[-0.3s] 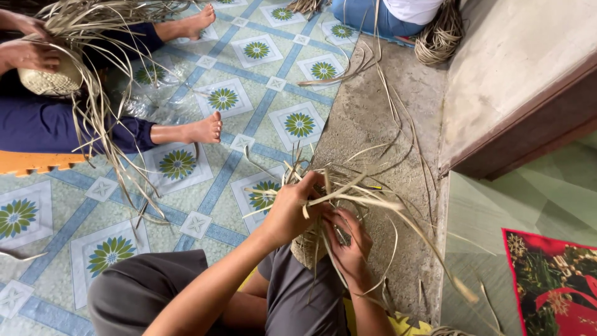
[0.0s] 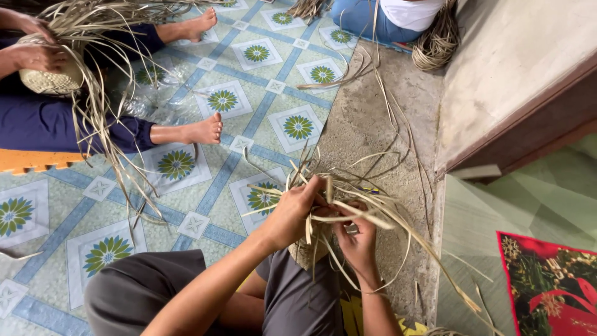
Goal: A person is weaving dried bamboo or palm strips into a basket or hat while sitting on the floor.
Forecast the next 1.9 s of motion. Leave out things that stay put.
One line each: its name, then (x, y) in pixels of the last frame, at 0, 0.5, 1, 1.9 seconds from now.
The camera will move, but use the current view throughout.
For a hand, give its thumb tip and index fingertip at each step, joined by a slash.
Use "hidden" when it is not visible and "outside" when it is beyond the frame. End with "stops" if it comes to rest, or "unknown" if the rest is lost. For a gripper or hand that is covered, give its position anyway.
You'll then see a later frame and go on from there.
partly woven palm basket with loose strips: (311, 239) (307, 233) (300, 213) (311, 235)
left hand: (325, 214)/(328, 188) (314, 207)/(313, 183) (332, 256)/(334, 250) (315, 211)/(308, 206)
right hand: (327, 216)/(329, 207) (320, 209)/(322, 202) (315, 212)/(319, 205) (323, 212)/(323, 199)

